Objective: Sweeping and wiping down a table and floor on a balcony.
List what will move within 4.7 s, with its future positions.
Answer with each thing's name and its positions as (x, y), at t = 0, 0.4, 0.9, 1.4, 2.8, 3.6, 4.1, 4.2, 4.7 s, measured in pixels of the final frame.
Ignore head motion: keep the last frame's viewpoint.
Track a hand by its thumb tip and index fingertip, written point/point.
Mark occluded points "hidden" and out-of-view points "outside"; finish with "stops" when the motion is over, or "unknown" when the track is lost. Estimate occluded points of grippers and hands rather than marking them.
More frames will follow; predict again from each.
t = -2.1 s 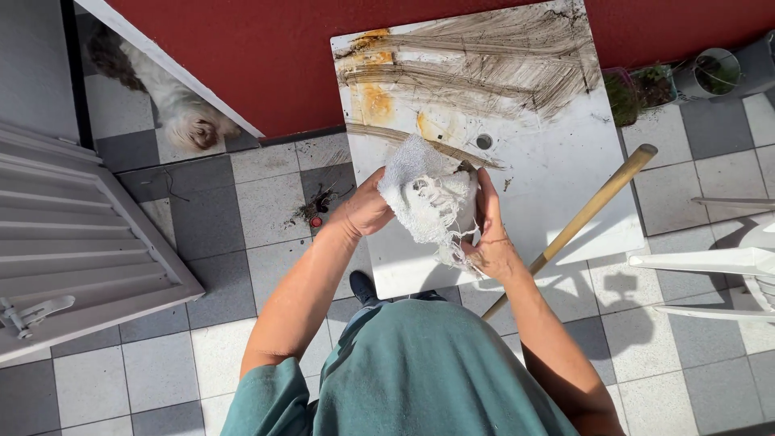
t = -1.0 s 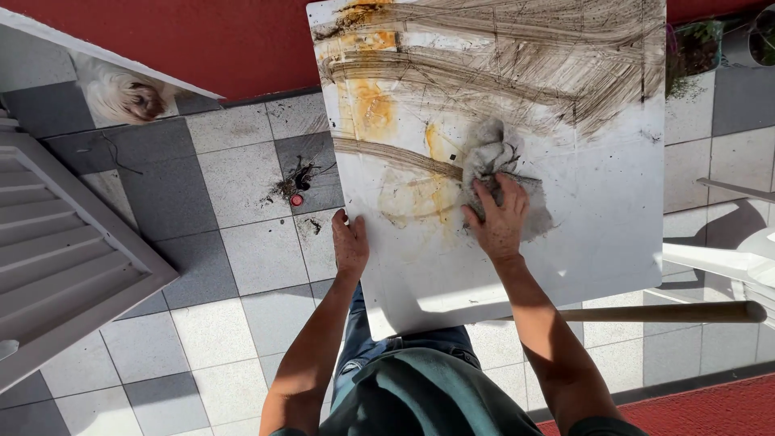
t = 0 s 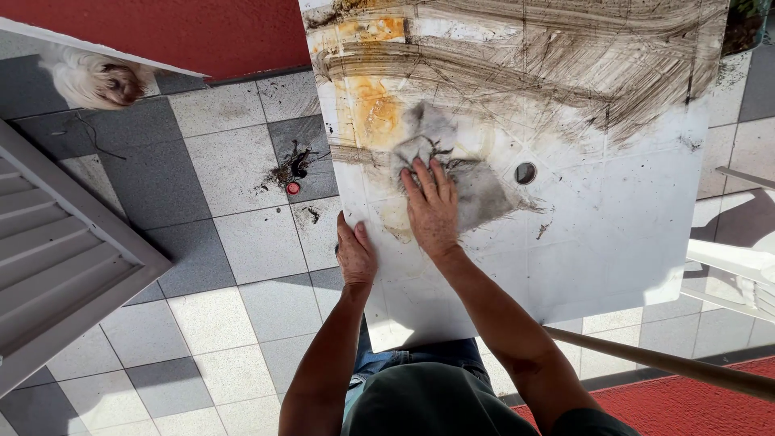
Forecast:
frayed white cleaning rag: (442, 170) (630, 177) (468, 88) (693, 44) (377, 131) (636, 78) (457, 125) (604, 108) (381, 193)
right hand: (433, 196)/(434, 170) (600, 155)/(621, 141) (465, 123)/(460, 91) (682, 14)/outside (383, 175)/(356, 171) (585, 85)/(598, 53) (452, 176)/(437, 156) (548, 135)/(548, 109) (396, 225)/(384, 207)

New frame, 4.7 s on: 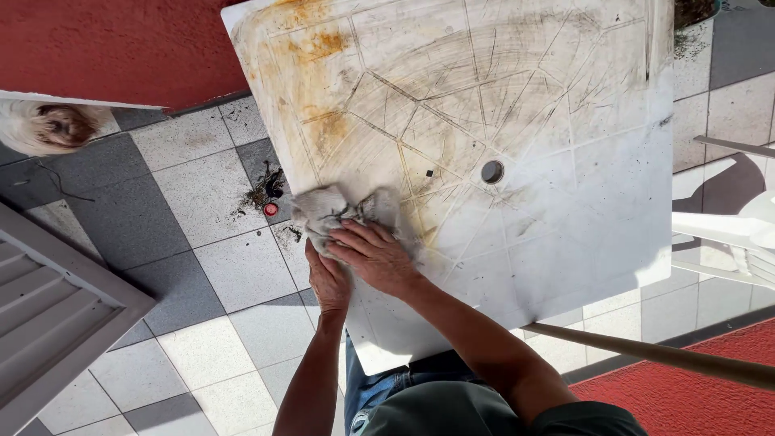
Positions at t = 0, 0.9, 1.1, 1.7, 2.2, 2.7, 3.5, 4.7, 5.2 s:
frayed white cleaning rag: (344, 220) (603, 141) (644, 90) outside (316, 50) (379, 118) (359, 91) (267, 66) outside
left hand: (329, 252)/(312, 238) (335, 254)/(307, 248) (335, 258)/(307, 254) (336, 258)/(309, 252) (337, 254)/(311, 244) (343, 252)/(316, 244) (344, 252)/(317, 244) (342, 253)/(316, 245) (338, 257)/(312, 250)
right hand: (365, 251)/(349, 234) (550, 144)/(567, 116) (621, 79)/(647, 52) outside (286, 89)/(269, 51) (405, 86)/(404, 60) (354, 138)/(339, 98) (296, 94)/(281, 58) outside

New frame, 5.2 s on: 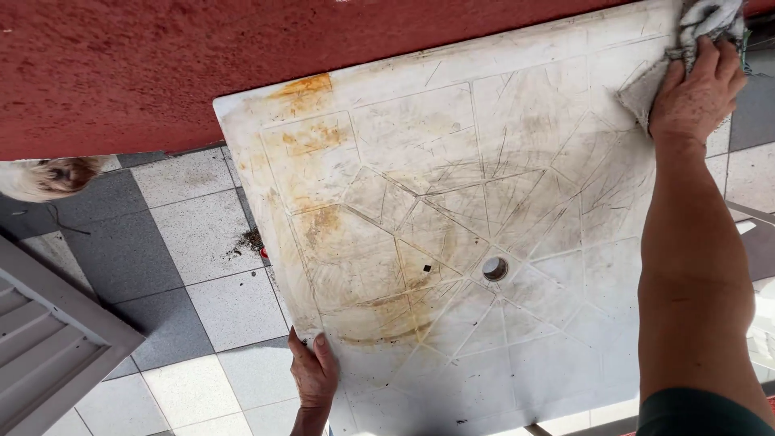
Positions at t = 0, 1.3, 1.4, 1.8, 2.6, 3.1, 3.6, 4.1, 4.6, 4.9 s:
frayed white cleaning rag: (690, 55) (328, 226) (292, 262) (657, 210) (267, 202) (310, 409) outside outside outside outside
left hand: (318, 335)/(291, 321) (313, 333)/(287, 321) (314, 334)/(286, 320) (310, 332)/(283, 320) (309, 336)/(288, 317) (265, 420)/(268, 402) outside outside outside outside
right hand: (657, 73)/(674, 47) (369, 243)/(359, 218) (336, 273)/(314, 251) (616, 217)/(641, 202) (274, 232)/(246, 216) (333, 422)/(307, 415) outside/(239, 421) outside outside outside

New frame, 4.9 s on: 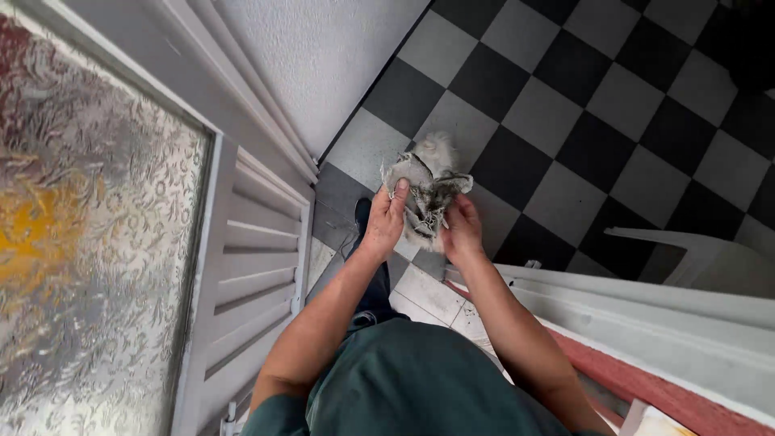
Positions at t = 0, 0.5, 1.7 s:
frayed white cleaning rag: (424, 194) outside outside
left hand: (409, 186)/(416, 181) outside outside
right hand: (452, 201)/(455, 193) (492, 34)/(492, 30) outside

